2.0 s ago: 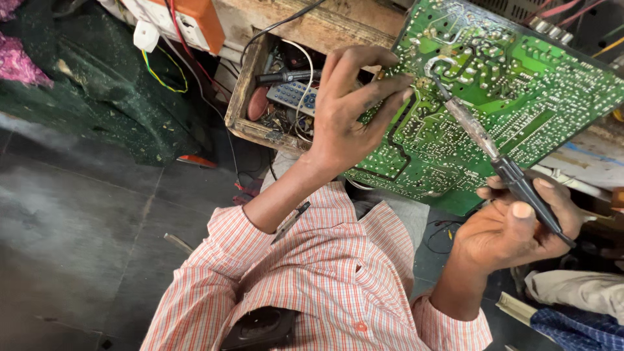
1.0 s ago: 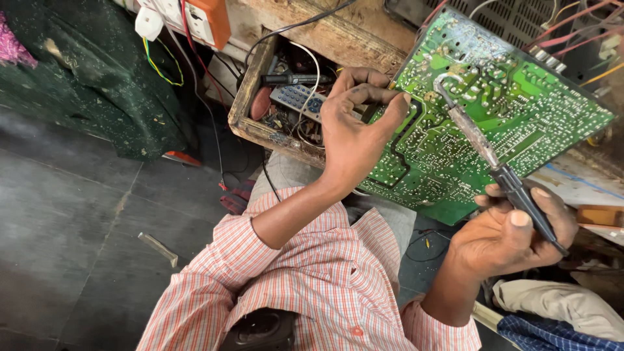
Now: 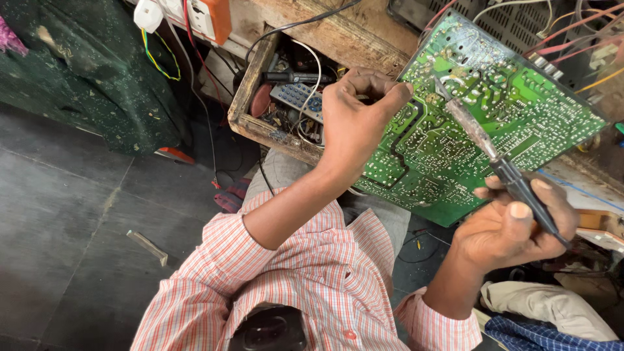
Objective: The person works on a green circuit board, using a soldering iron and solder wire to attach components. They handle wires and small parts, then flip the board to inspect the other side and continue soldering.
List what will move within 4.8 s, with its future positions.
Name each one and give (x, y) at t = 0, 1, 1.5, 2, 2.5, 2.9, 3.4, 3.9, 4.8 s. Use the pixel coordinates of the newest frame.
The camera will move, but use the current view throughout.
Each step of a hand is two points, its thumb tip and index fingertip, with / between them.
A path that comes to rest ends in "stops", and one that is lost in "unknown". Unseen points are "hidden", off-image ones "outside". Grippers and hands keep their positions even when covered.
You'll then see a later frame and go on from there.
green and brown circuit board: (472, 117) (458, 119) (465, 119) (468, 122) (469, 121) (471, 119) stops
black-handled soldering iron: (499, 164) (518, 161) (516, 159) (520, 159) (520, 148) (503, 137) (503, 137) (500, 133) (504, 128)
left hand: (406, 86)/(395, 92) (406, 104)/(398, 96) (406, 106)/(398, 96) (404, 97)/(396, 94) (408, 88)/(397, 95) stops
right hand: (524, 202)/(544, 188) (543, 201)/(568, 184) (541, 203)/(565, 189) (546, 203)/(563, 189) (553, 192)/(575, 177) (540, 171)/(556, 154) (540, 171)/(555, 153) (538, 166)/(556, 149) (542, 159)/(563, 143)

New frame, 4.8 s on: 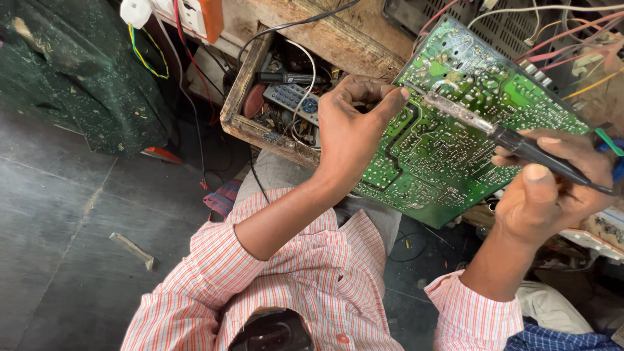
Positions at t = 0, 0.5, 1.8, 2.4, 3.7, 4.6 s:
green and brown circuit board: (463, 120) (464, 122) (467, 122) (467, 125) (472, 131) (465, 140)
black-handled soldering iron: (497, 133) (497, 130) (498, 133) (511, 117) (548, 190) (604, 238)
left hand: (403, 92)/(394, 97) (401, 92)/(393, 98) (400, 94)/(395, 103) (400, 92)/(395, 100) (406, 102)/(390, 102) (402, 102)/(380, 84)
right hand: (534, 164)/(554, 148) (536, 162)/(551, 146) (536, 165)/(548, 152) (562, 154)/(565, 138) (582, 229)/(588, 215) outside/(621, 276)

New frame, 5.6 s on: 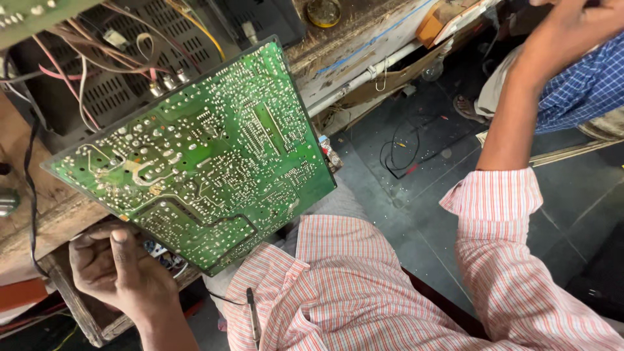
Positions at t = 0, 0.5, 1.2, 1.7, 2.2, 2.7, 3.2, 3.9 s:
green and brown circuit board: (210, 161) (217, 155) (225, 156) (247, 177) (288, 278) (216, 164) (212, 160) (201, 135)
left hand: (122, 232)/(99, 227) (121, 230)/(117, 234) (128, 234)/(94, 204) (142, 265)/(108, 252) outside (119, 272)/(93, 265) (117, 261)/(96, 260) (114, 220)/(97, 225)

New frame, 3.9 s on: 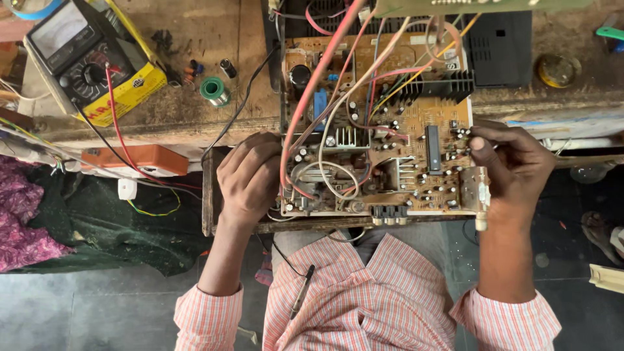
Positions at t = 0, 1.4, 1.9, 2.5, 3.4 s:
left hand: (287, 158)/(279, 155) (308, 33)/(302, 14) (311, 43)/(306, 24) (310, 43)/(300, 26) (304, 36)/(295, 27)
right hand: (473, 143)/(482, 137) (489, 99)/(492, 90) (498, 89)/(502, 84) (415, 29)/(431, 18) outside

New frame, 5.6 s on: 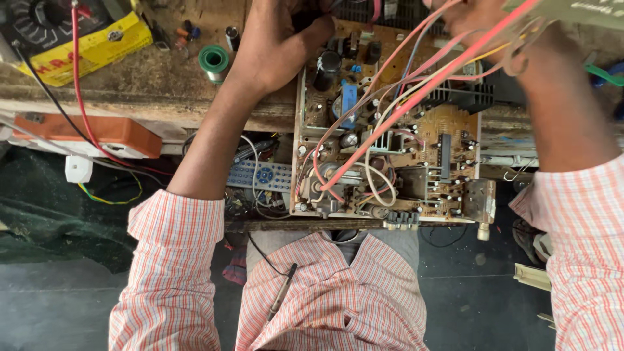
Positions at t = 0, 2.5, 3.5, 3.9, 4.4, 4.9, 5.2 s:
pink-red cable with connector: hidden hidden outside outside outside (374, 8) outside
dark grey cable: hidden hidden outside outside outside (352, 3) (347, 13)
left hand: (327, 24)/(321, 13) (327, 26)/(324, 14) (338, 24)/(322, 6) (344, 22)/(327, 2) (343, 20)/(330, 7) unknown

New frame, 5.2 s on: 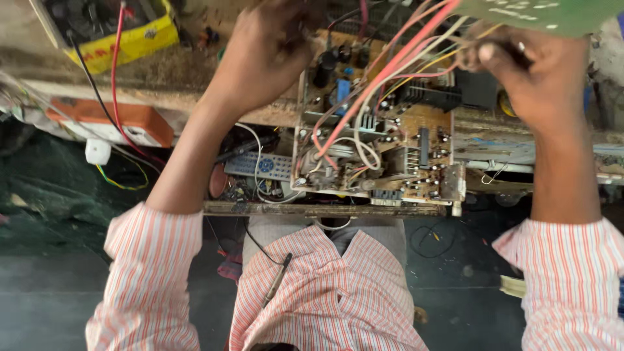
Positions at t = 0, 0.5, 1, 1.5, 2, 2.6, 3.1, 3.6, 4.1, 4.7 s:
green and brown circuit board: (378, 122) (378, 122) (379, 125) (376, 124) (373, 123) (386, 125) (382, 117) (385, 104) stops
left hand: (311, 47)/(309, 26) (340, 219)/(308, 152) (357, 200)/(312, 152) (355, 200)/(312, 152) (356, 197)/(313, 152) (356, 198)/(292, 130) (358, 189)/(285, 109) (362, 171)/(294, 89) (363, 168)/(297, 88) (362, 167)/(300, 92)
right hand: (476, 49)/(473, 48) (440, 62)/(433, 56) (434, 77)/(439, 47) (432, 81)/(436, 41) (426, 82)/(434, 45) (452, 83)/(458, 47) (443, 199)/(461, 171) (445, 175)/(455, 170) (450, 170)/(457, 171) (451, 170)/(459, 162)

